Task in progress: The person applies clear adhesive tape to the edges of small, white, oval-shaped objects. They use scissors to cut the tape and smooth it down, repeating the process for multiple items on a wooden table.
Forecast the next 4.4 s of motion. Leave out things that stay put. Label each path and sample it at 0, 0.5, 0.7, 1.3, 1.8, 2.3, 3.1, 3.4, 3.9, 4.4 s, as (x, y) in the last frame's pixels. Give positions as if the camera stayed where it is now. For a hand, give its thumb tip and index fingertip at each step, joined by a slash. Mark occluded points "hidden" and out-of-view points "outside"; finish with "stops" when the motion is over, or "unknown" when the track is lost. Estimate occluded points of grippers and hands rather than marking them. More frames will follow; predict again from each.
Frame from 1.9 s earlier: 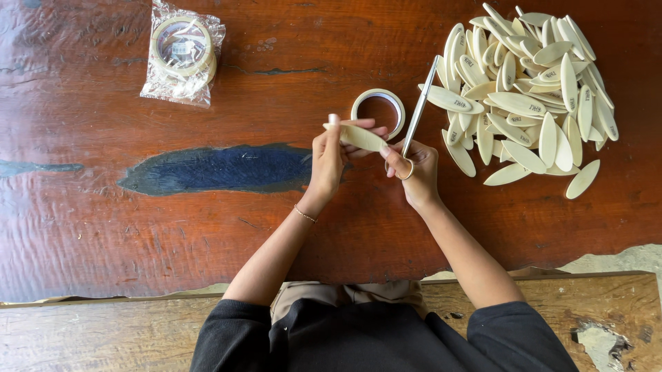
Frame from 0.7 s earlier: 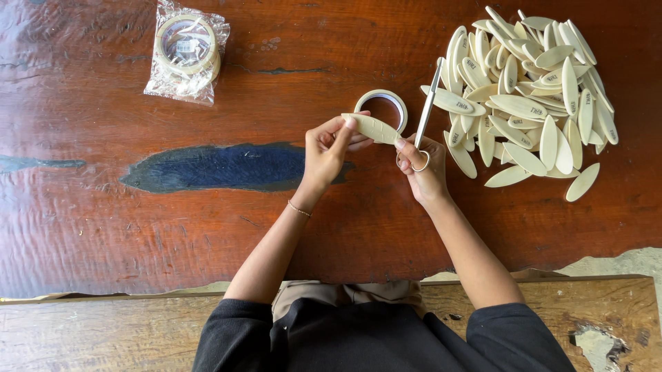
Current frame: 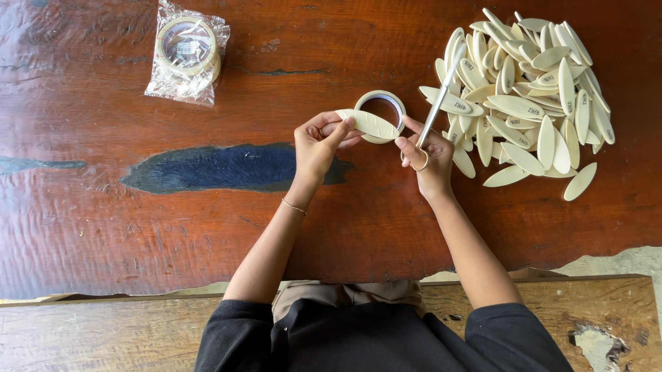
steel scissors with gold handles: (434, 111) (426, 109) (416, 113) (406, 116) (404, 117) (407, 118) (439, 109) (418, 106) (386, 119) (375, 131)
left hand: (353, 117)/(352, 117) (354, 119)/(355, 117) (360, 121)/(361, 117) (358, 119)/(360, 113) (356, 123)/(359, 108) (355, 120)/(364, 116) (306, 97)/(302, 91) (265, 96)/(258, 99) (339, 109)/(352, 103) (344, 127)/(342, 124)
right hand: (400, 136)/(402, 125) (403, 133)/(398, 130) (409, 129)/(395, 135) (403, 131)/(388, 148) (403, 133)/(387, 148) (399, 138)/(387, 145) (401, 131)/(405, 138) (387, 140)/(393, 148) (381, 151)/(407, 140) (396, 149)/(415, 128)

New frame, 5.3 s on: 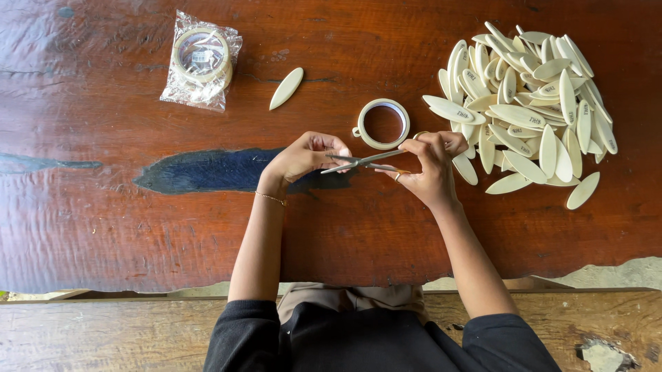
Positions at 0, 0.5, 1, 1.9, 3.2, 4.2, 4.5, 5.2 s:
steel scissors with gold handles: (372, 161) (390, 142) (389, 139) (393, 137) (368, 188) stops
cream oval piece: (449, 109) (449, 109) (449, 109) (449, 109) (449, 109) (435, 115) (443, 105) (325, 123)
left hand: (349, 156)/(351, 160) (231, 114)/(243, 113) (226, 136)/(217, 136) (204, 144)/(195, 129) (351, 133)/(343, 131) (339, 125)/(342, 132) (339, 127)/(344, 132) (317, 110)/(319, 99)
right hand: (389, 161)/(398, 147) (381, 156)/(414, 139) (377, 158)/(409, 140) (377, 157)/(407, 141) (405, 216)/(399, 177) (439, 125)/(442, 115) (444, 113)/(446, 107) (359, 126)/(347, 116)

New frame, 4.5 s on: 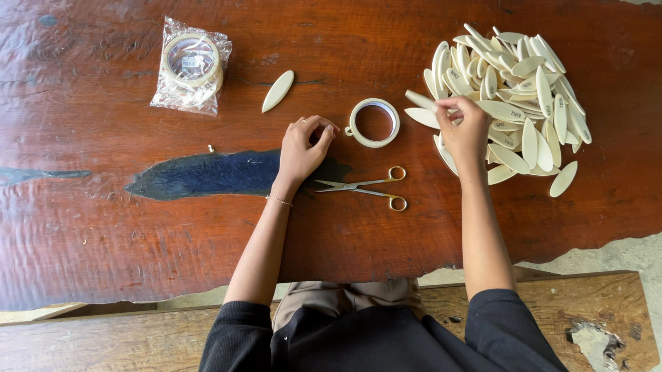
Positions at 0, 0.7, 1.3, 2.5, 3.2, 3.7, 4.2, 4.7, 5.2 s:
unwrapped roll of tape: (374, 123) (369, 125) (380, 120) (366, 145) (364, 143) (365, 143) (366, 144) (364, 147) (358, 152)
cream oval piece: (429, 104) (317, 125) (321, 124) (333, 122) (335, 122) hidden hidden hidden hidden
left hand: (332, 128)/(337, 133) (309, 113)/(310, 102) (311, 115)/(314, 106) (331, 125)/(332, 111) (335, 129)/(339, 108) (335, 130)/(341, 113) (333, 129)/(341, 114) (333, 129)/(340, 115) (328, 128)/(336, 118)
right hand: (431, 112)/(433, 107) (351, 127)/(339, 117) (359, 130)/(353, 126) (344, 135)/(343, 125) (341, 129)/(341, 124) (340, 126)/(341, 124) (337, 125)/(340, 124) (339, 123)/(340, 124) (337, 129)/(337, 125)

